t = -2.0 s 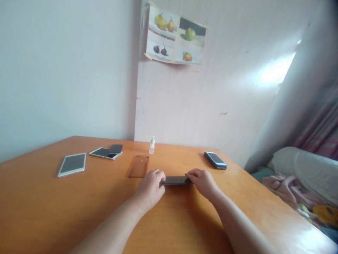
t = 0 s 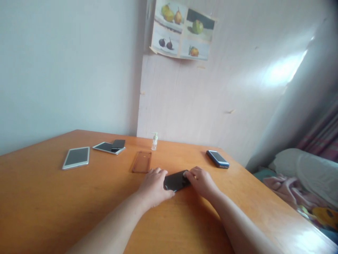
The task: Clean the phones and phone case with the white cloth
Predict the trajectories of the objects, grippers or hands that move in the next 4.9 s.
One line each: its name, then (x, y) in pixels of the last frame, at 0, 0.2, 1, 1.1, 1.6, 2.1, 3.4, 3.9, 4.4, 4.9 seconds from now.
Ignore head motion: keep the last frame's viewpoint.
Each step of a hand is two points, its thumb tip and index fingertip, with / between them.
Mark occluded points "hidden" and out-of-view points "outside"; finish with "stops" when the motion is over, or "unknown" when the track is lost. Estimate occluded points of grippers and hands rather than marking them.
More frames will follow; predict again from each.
small white cloth: (185, 174) (186, 173) (183, 172) (179, 172) (170, 175) (171, 174) (182, 175) (183, 177) (186, 178) hidden
right hand: (188, 174)/(188, 179) (188, 173)/(187, 174) (185, 178)/(180, 172) (183, 180)/(178, 172) (176, 183)/(171, 175) (174, 185)/(167, 177) (184, 185)/(178, 179) (185, 187)/(179, 181) (190, 184)/(184, 180) unknown

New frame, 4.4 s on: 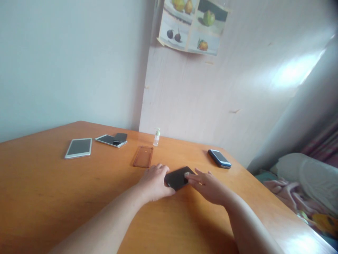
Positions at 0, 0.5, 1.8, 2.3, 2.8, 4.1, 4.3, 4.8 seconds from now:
small white cloth: (187, 175) hidden (172, 181) (171, 183) (171, 180) (179, 166) (181, 165) (189, 165)

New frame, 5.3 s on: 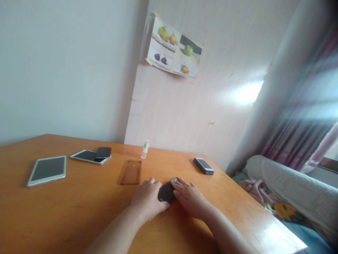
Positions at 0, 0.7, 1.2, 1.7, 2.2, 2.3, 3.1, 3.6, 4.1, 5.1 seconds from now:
small white cloth: (174, 181) (181, 182) (176, 188) (182, 186) (177, 191) (172, 196) (172, 196) (170, 193) (176, 182) (159, 188)
left hand: (167, 204)/(161, 193) (167, 204)/(161, 194) (167, 204)/(161, 194) (168, 204)/(161, 194) (168, 205)/(161, 194) (168, 205)/(161, 195) (167, 206)/(161, 196) (167, 206)/(161, 195) (167, 206)/(161, 195) (166, 205)/(156, 175)
right hand: (175, 192)/(170, 183) (181, 190)/(175, 186) (182, 192)/(175, 194) (183, 193)/(180, 196) (182, 199)/(177, 202) (180, 203)/(176, 208) (180, 201)/(177, 208) (177, 198)/(169, 195) (179, 191)/(173, 185) (165, 194)/(158, 188)

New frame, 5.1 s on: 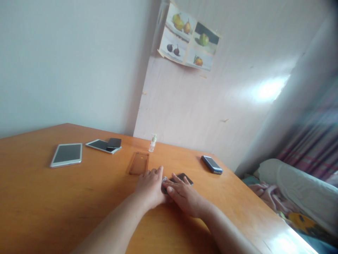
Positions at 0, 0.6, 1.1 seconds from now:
small white cloth: (165, 181) (172, 177) (176, 179)
left hand: (171, 198)/(163, 169) (171, 200)/(162, 168) (171, 200)/(164, 184)
right hand: (171, 187)/(164, 181) (174, 186)/(168, 179) (180, 185)/(175, 179)

